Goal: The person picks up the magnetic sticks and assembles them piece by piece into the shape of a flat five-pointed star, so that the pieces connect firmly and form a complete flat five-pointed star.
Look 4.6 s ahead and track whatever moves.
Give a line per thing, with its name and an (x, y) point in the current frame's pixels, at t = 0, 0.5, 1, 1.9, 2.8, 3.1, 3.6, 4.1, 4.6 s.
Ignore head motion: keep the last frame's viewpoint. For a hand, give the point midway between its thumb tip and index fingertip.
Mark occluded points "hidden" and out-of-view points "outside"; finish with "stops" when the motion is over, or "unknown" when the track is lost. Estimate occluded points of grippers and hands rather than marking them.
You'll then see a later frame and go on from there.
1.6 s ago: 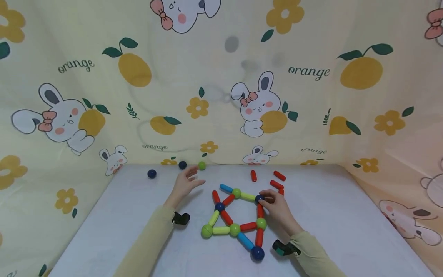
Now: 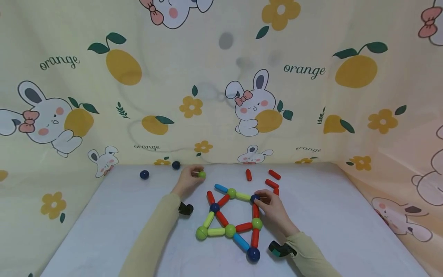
magnetic stick and ball star assembly: (235, 219) (235, 218) (236, 219) (233, 218) (233, 218) (233, 217) (233, 218) (233, 218) (223, 217)
green magnetic ball: (201, 175) (205, 180) (209, 187) (208, 187) (209, 188) (209, 187) (208, 189) (208, 189) (221, 182)
left hand: (208, 173) (210, 179) (213, 183) (212, 183) (212, 184) (212, 183) (208, 202) (212, 223) (197, 205)
right hand: (259, 196) (259, 196) (259, 196) (231, 180) (226, 187) (227, 184) (233, 184) (233, 185) (239, 189)

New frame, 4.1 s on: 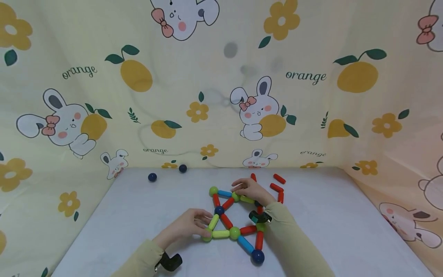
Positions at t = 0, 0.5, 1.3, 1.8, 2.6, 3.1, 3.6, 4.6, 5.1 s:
magnetic stick and ball star assembly: (237, 220) (228, 219) stops
green magnetic ball: (214, 191) (226, 185) (231, 187) stops
red magnetic stick: (281, 198) (281, 198) (281, 198) (282, 196) (267, 200) (255, 205) stops
left hand: (216, 225) (202, 207) (199, 200) (199, 200) (199, 200) (199, 200) (199, 200) (198, 201) (197, 204)
right hand: (238, 188) (244, 192) (281, 189) (281, 197) (268, 200) (255, 206) (254, 206) (281, 186) (281, 187)

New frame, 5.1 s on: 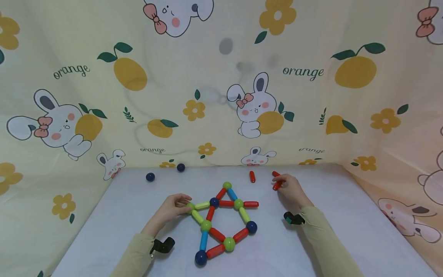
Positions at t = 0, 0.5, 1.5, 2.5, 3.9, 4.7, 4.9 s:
green magnetic ball: (227, 185) (227, 185) (227, 185) (227, 185) (198, 203) stops
red magnetic stick: (251, 204) (251, 204) (251, 204) (251, 204) (225, 190) stops
red magnetic stick: (277, 185) (277, 192) (261, 220) (261, 219) (241, 188) stops
left hand: (196, 203) (196, 204) (196, 204) (200, 198) (209, 213) (203, 192) (202, 193)
right hand: (280, 185) (276, 193) (260, 222) (256, 238) (264, 217) (262, 224) (263, 224)

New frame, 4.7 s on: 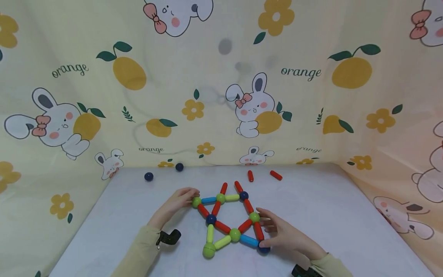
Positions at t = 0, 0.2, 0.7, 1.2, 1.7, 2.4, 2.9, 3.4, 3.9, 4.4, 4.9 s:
green magnetic ball: (197, 202) (196, 203) (193, 220) (204, 246) stops
dark blue magnetic ball: (149, 176) (149, 176) (149, 176) (149, 176) (149, 176) (150, 177) (152, 178) (158, 180) (179, 179) (198, 197) (199, 200)
red magnetic stick: (224, 189) (223, 189) (210, 193) (206, 209) stops
red magnetic stick: (239, 187) (238, 188) (221, 185) (214, 196) stops
left hand: (202, 192) (201, 192) (196, 206) (202, 222) (151, 168) (149, 169) (158, 174) (165, 177) (184, 177) (203, 194) (204, 196)
right hand: (261, 223) (262, 223) (272, 209) (275, 204) (273, 204) (273, 206) (273, 206) (273, 206) (272, 206) (272, 206) (257, 192)

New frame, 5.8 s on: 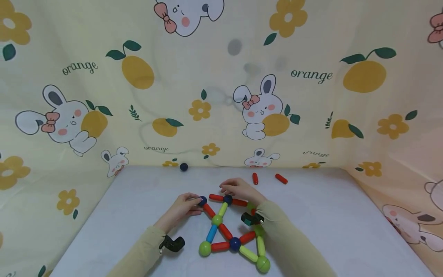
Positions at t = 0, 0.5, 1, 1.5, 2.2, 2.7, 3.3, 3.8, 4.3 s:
magnetic stick and ball star assembly: (237, 228) (237, 228) (237, 228) (237, 229) (237, 228) (237, 228) (233, 223) (233, 221) (231, 220)
green magnetic ball: (205, 249) (205, 249) (205, 249) (205, 249) (205, 249) (205, 249) (197, 210) (198, 202) (197, 201)
dark blue magnetic ball: (202, 201) (202, 201) (203, 201) (204, 203) (204, 202) (204, 202) (228, 185) (233, 185) (233, 185)
red magnetic stick: (209, 211) (209, 211) (209, 211) (209, 211) (209, 211) (209, 211) (225, 194) stops
red magnetic stick: (216, 198) (215, 198) (215, 199) (216, 201) (217, 201) (217, 201) (236, 193) stops
left hand: (205, 198) (205, 198) (206, 198) (206, 198) (210, 218) (216, 236) (204, 207) (204, 199) (202, 198)
right hand: (226, 186) (220, 196) (219, 198) (221, 194) (226, 192) (228, 193) (246, 192) (255, 191) (262, 178)

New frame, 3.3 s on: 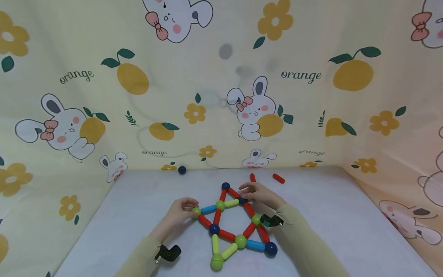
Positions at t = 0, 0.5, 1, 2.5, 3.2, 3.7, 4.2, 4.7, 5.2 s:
green magnetic ball: (196, 212) (197, 204) stops
red magnetic stick: (253, 178) (253, 178) (253, 179) (257, 203) stops
red magnetic stick: (279, 178) (279, 178) (279, 178) (279, 178) (279, 178) (279, 178) (278, 178) (275, 183) (275, 188)
left hand: (202, 208) (202, 201) stops
right hand: (244, 192) (253, 191) (260, 178) (258, 203) (259, 200) (280, 180) (280, 177) (278, 182) (276, 187)

